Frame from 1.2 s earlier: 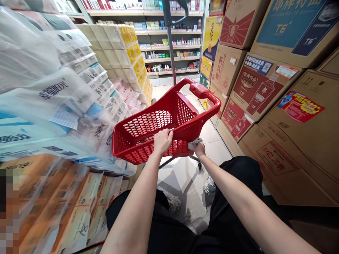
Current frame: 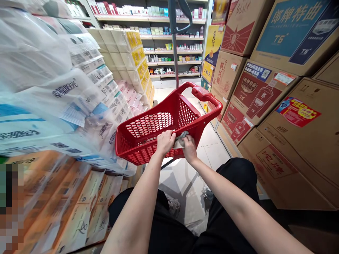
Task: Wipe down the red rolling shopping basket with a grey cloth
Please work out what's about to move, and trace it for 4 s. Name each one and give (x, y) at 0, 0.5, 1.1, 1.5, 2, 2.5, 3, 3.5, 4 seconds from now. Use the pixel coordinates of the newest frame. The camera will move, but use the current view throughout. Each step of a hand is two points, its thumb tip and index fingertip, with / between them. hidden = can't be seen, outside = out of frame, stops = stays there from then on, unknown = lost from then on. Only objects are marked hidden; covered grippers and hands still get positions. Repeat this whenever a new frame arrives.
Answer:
red rolling shopping basket: (164, 131) (164, 130) (166, 131) (166, 131) (168, 132) (171, 130) (172, 128) (174, 129) (175, 126)
grey cloth: (181, 140) (188, 136) (185, 133) (182, 140) (191, 122) (176, 134) (192, 124) (183, 133) (196, 133)
left hand: (174, 134)/(174, 137) (175, 134)/(175, 137) (176, 134)/(176, 138) (178, 133)/(179, 137) (177, 135)/(178, 133) (167, 141)/(166, 145) (171, 140)/(170, 144) (174, 140)/(173, 142) (174, 140)/(174, 143)
right hand: (185, 143)/(181, 139) (195, 139)/(192, 131) (191, 135)/(190, 127) (185, 141)/(181, 132) (194, 124)/(196, 120) (177, 135)/(178, 130) (197, 124)/(193, 120) (190, 133)/(184, 129) (198, 135)/(196, 131)

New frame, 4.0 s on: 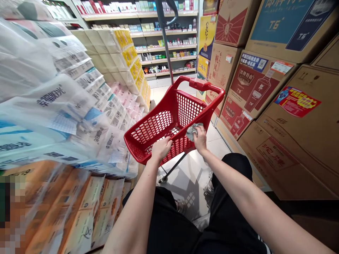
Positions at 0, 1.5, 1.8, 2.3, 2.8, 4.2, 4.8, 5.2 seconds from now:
grey cloth: (193, 131) (189, 133) (194, 117) (173, 135) (192, 120) (197, 123) (186, 128) (192, 117)
right hand: (195, 134)/(193, 130) (193, 132)/(190, 128) (197, 119)/(195, 114) (178, 135)/(172, 131) (195, 121)/(193, 116) (200, 125)/(196, 121) (193, 128)/(187, 120) (198, 117)/(194, 113)

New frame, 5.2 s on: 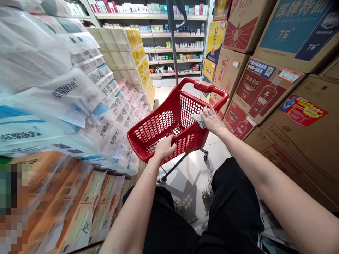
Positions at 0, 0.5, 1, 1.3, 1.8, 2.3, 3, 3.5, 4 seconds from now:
grey cloth: (198, 119) (189, 126) (173, 137) (184, 129) (174, 137) (160, 144) (166, 138) (194, 116) (187, 134)
left hand: (174, 144)/(176, 138) (156, 147)/(154, 155) (157, 146)/(156, 155) (158, 145)/(157, 155) (155, 146)/(157, 143) (150, 143)/(151, 136) (155, 142)/(160, 145) (159, 144)/(158, 153) (161, 144)/(160, 152)
right hand: (204, 119)/(200, 115) (195, 127)/(194, 124) (179, 137)/(179, 134) (189, 129)/(189, 126) (179, 138)/(178, 134) (164, 144)/(168, 141) (170, 137)/(172, 135) (194, 115)/(195, 112) (191, 132)/(190, 129)

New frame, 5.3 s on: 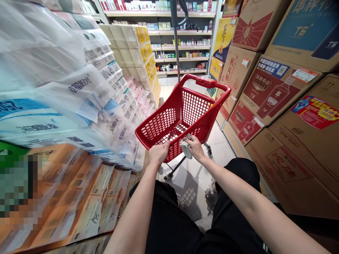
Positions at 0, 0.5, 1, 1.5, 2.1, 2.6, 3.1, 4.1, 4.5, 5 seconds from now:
red rolling shopping basket: (179, 123) (179, 122) (179, 123) (179, 123) (178, 123) (179, 122) (179, 122) (187, 121) (191, 121) (194, 124)
grey cloth: (186, 147) (181, 150) (177, 149) (175, 151) (178, 134) (203, 119) (176, 140) (199, 141) (208, 136) (195, 154)
left hand: (168, 142)/(167, 148) (169, 142)/(167, 148) (168, 142)/(166, 148) (168, 142)/(166, 148) (170, 143)/(167, 147) (170, 143)/(167, 148) (170, 143)/(168, 147) (189, 144)/(184, 149) (191, 147)/(187, 152) (186, 149)/(182, 155)
right hand: (186, 144)/(183, 141) (181, 149)/(178, 145) (180, 150)/(174, 146) (179, 152)/(173, 149) (182, 138)/(177, 131) (205, 113)/(201, 110) (178, 136)/(179, 133) (191, 127)/(195, 129) (200, 121)/(202, 124) (195, 146)/(193, 142)

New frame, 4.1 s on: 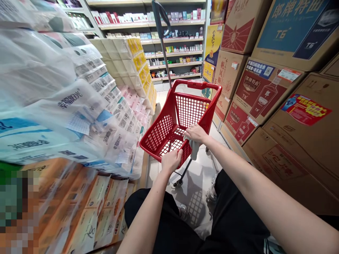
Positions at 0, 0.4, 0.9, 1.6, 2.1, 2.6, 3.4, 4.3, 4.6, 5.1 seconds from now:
red rolling shopping basket: (180, 128) (184, 127) (186, 130) (183, 128) (182, 129) (183, 128) (185, 125) stops
grey cloth: (193, 146) (201, 141) (189, 160) (205, 119) (181, 148) (192, 134) (188, 134) (193, 129) (185, 141) (201, 131)
left hand: (182, 150)/(179, 155) (185, 153)/(181, 158) (180, 156)/(177, 161) (180, 153)/(178, 158) (181, 155)/(178, 159) (183, 153)/(180, 158) (178, 153)/(179, 158) (180, 156)/(181, 159) (181, 156)/(181, 159) (183, 159)/(185, 157)
right hand: (184, 133)/(188, 134) (192, 126)/(195, 129) (188, 152)/(187, 148) (206, 106)/(208, 110) (185, 147)/(184, 145) (193, 134)/(192, 133) (191, 136)/(188, 134) (196, 132)/(194, 125) (191, 149)/(190, 138) (204, 137)/(203, 130)

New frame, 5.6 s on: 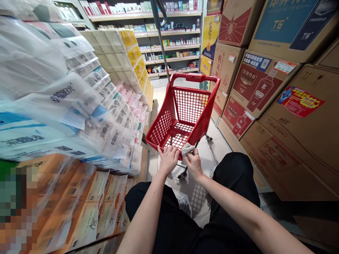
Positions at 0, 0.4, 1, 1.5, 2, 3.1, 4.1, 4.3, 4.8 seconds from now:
red rolling shopping basket: (183, 119) (182, 119) (181, 118) (180, 118) (178, 116) (163, 118) stops
grey cloth: (188, 149) (195, 133) (194, 133) (194, 139) (199, 122) (187, 151) (189, 148) (189, 145) (188, 152)
left hand: (178, 152)/(179, 153) (179, 151)/(180, 152) (181, 149)/(181, 151) (186, 149)/(185, 149) (184, 146)/(185, 147) (177, 147)/(177, 148) stops
right hand: (186, 154)/(183, 153) (193, 138)/(191, 139) (193, 138)/(191, 139) (193, 142)/(190, 144) (198, 124)/(198, 128) (190, 152)/(187, 153) (189, 151)/(188, 150) (190, 148)/(188, 148) (189, 154)/(188, 154)

